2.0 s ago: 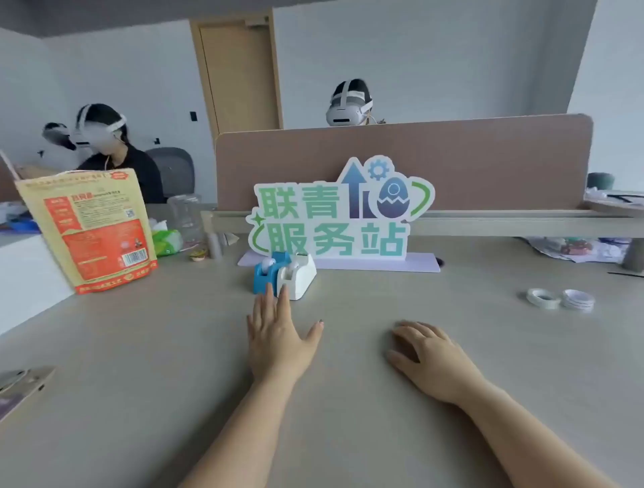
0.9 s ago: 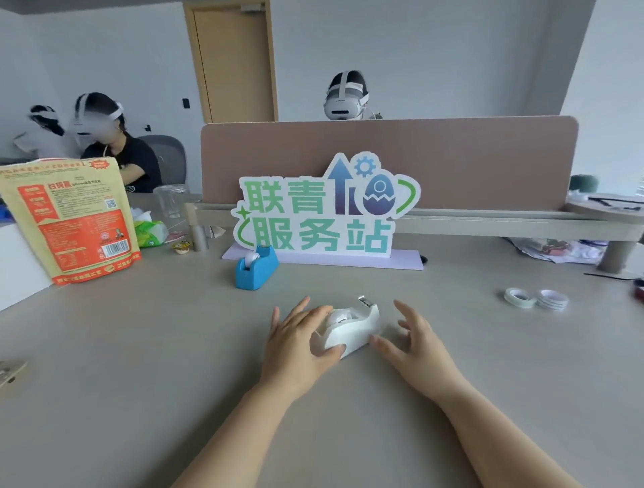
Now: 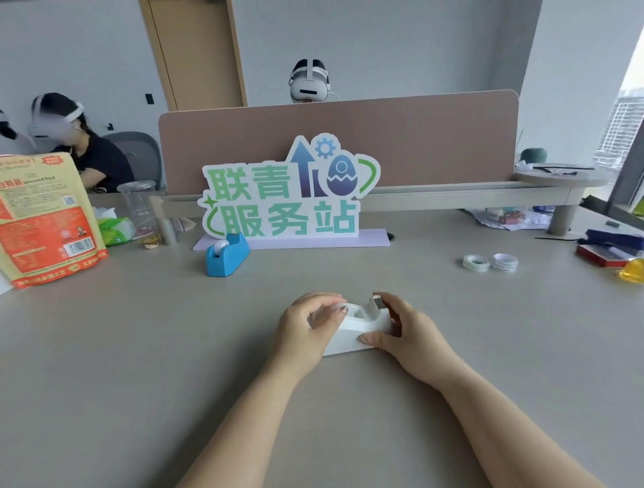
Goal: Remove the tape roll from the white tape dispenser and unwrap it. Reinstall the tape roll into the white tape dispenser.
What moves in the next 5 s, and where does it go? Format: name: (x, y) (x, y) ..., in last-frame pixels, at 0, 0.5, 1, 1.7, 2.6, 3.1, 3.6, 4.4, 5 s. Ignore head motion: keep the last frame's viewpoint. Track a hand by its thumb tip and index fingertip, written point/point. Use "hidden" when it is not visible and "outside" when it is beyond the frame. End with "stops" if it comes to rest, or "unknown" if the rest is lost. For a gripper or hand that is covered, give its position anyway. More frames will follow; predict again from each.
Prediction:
thin white tape roll: (336, 312) (329, 308) (344, 302) (503, 329) (500, 325) (493, 323) (479, 320) (472, 316) (472, 316)
small white plastic spindle: hidden hidden (344, 305) (502, 329) (500, 326) (497, 326) (512, 320) (505, 352) (511, 338)
left hand: (346, 308)/(349, 303) (331, 303)/(336, 300) (337, 296)/(340, 285) (498, 317)/(502, 311) (489, 321)/(493, 313) (478, 314)/(485, 309) (476, 318)/(467, 293) (501, 344)/(498, 328) (511, 337)/(505, 333)
right hand: (364, 338)/(371, 299) (365, 336)/(371, 300) (364, 319)/(374, 284) (523, 322)/(511, 312) (520, 317)/(502, 315) (504, 334)/(498, 325) (509, 324)/(503, 316) (521, 325)/(510, 319) (539, 301)/(530, 296)

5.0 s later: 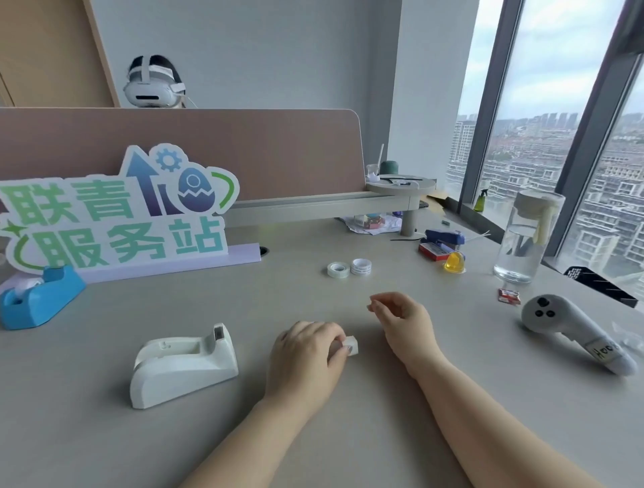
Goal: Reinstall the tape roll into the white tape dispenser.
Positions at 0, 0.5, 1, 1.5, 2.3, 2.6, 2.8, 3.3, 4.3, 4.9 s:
small white plastic spindle: (348, 346) (337, 320) (326, 311) (317, 341) (318, 325) (318, 326) (319, 327) (317, 326) (305, 323) (322, 333)
clear tape roll: (337, 270) (337, 270) (337, 299) (342, 318) (324, 325) (324, 326) (325, 327) (325, 324) (330, 334) (325, 359)
left hand: (348, 345)/(345, 341) (336, 327)/(335, 314) (325, 317)/(325, 304) (311, 341)/(311, 328) (311, 334)/(314, 316) (311, 335)/(312, 316) (312, 336)/(315, 318) (309, 332)/(312, 315) (298, 320)/(296, 307) (317, 335)/(320, 326)
right hand: (376, 303)/(369, 300) (340, 280)/(338, 262) (346, 301)/(345, 296) (348, 322)/(347, 303) (329, 333)/(320, 312) (329, 334)/(320, 313) (331, 333)/(322, 315) (331, 335)/(329, 311) (323, 346)/(328, 318) (327, 332)/(323, 319)

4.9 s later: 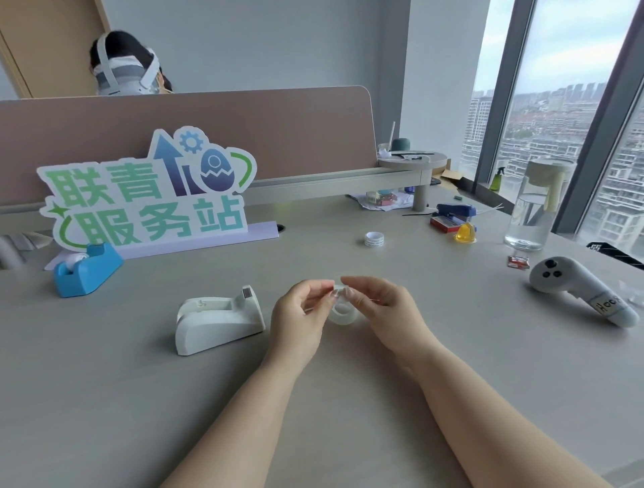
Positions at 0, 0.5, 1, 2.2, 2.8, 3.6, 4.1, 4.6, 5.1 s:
small white plastic spindle: (339, 290) (358, 288) (339, 294) (339, 295) (341, 292) (347, 295) (344, 296) (339, 297) (339, 299)
clear tape roll: (343, 312) (343, 308) (333, 295) (333, 296) (334, 293) (341, 295) stops
left hand: (335, 292)/(337, 283) (359, 319)/(339, 289) (345, 312)/(332, 280) (349, 304)/(338, 282) (350, 300)/(335, 274) (351, 304)/(347, 283) (342, 308)/(345, 281) (343, 297)/(346, 282) (340, 296)/(348, 284)
right hand: (344, 289)/(340, 278) (356, 285)/(360, 278) (340, 296)/(342, 286) (346, 292)/(344, 285) (341, 295)/(339, 286) (346, 297)/(352, 294) (345, 294)/(349, 276) (345, 297)/(348, 292) (344, 297)/(351, 294)

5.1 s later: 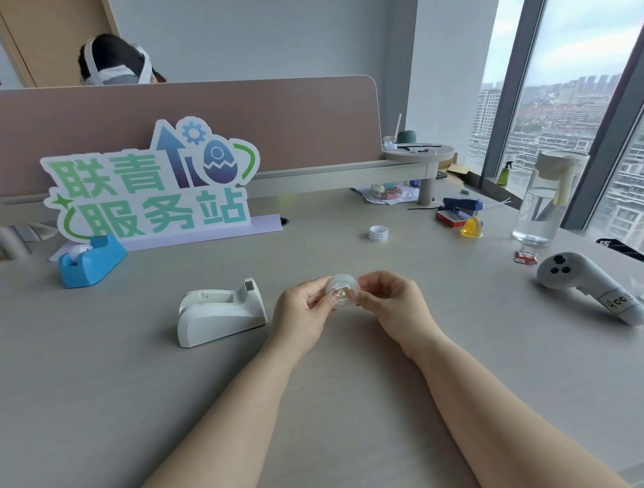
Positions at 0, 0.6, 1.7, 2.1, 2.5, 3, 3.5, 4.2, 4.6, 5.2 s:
left hand: (343, 290)/(351, 278) (342, 289)/(342, 274) (339, 294)/(338, 274) (337, 290)/(339, 272) (338, 293)/(338, 274) (341, 294)/(342, 276) (343, 296)/(347, 280) (336, 292)/(335, 278) (339, 292)/(334, 276) (347, 294)/(342, 282)
right hand: (347, 291)/(354, 288) (353, 285)/(348, 284) (358, 277)/(353, 271) (355, 277)/(350, 271) (356, 275)/(350, 271) (356, 277)/(349, 277) (359, 278)/(354, 282) (355, 280)/(352, 277) (359, 274)/(349, 272) (350, 279)/(350, 285)

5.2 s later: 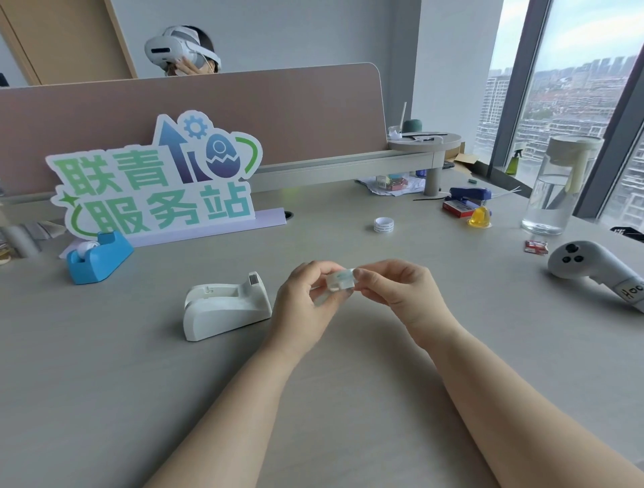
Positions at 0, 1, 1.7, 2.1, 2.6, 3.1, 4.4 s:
small white plastic spindle: (344, 285) (343, 282) (342, 284) (343, 286) (343, 289) (324, 279) (208, 275)
clear tape roll: (340, 279) (341, 275) (338, 277) (338, 279) (339, 283) (329, 274) (207, 283)
left hand: (352, 286)/(346, 274) (346, 286)/(334, 273) (347, 287)/(344, 272) (348, 288)/(346, 274) (348, 291)/(347, 277) (334, 278)/(325, 263) (209, 294)/(204, 267)
right hand: (355, 271)/(355, 277) (363, 267)/(356, 271) (358, 272)/(354, 274) (358, 271)/(356, 277) (359, 277)/(355, 284) (356, 273)/(344, 261) (219, 281)/(223, 270)

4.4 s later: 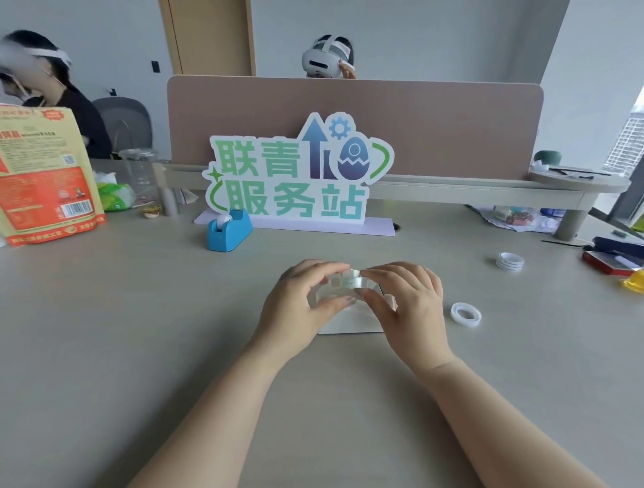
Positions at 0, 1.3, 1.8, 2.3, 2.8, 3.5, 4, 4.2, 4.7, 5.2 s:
white tape dispenser: (352, 314) (352, 314) (352, 314) (348, 314) (357, 315) (351, 315) (359, 315) (368, 312) (367, 313) (362, 313)
small white plastic spindle: (351, 275) (341, 290) (339, 292) (342, 295) (343, 294) (339, 296) (344, 295) (357, 292) (356, 296) (351, 296)
clear tape roll: (349, 283) (341, 284) (339, 286) (337, 289) (345, 289) (338, 290) (343, 288) (355, 286) (355, 288) (350, 289)
left hand: (351, 294)/(349, 266) (323, 272)/(335, 267) (329, 281)/(336, 274) (343, 318)/(334, 275) (343, 310)/(352, 280) (338, 300)/(342, 282) (342, 303)/(341, 273) (344, 304)/(339, 270) (357, 314)/(345, 275) (349, 315)/(343, 278)
right hand: (362, 283)/(363, 273) (355, 282)/(349, 271) (357, 283)/(347, 277) (364, 289)/(351, 285) (371, 285)/(367, 272) (357, 277)/(353, 287) (373, 278)/(371, 292) (387, 276)/(386, 289) (379, 276)/(380, 287) (391, 287)/(392, 297)

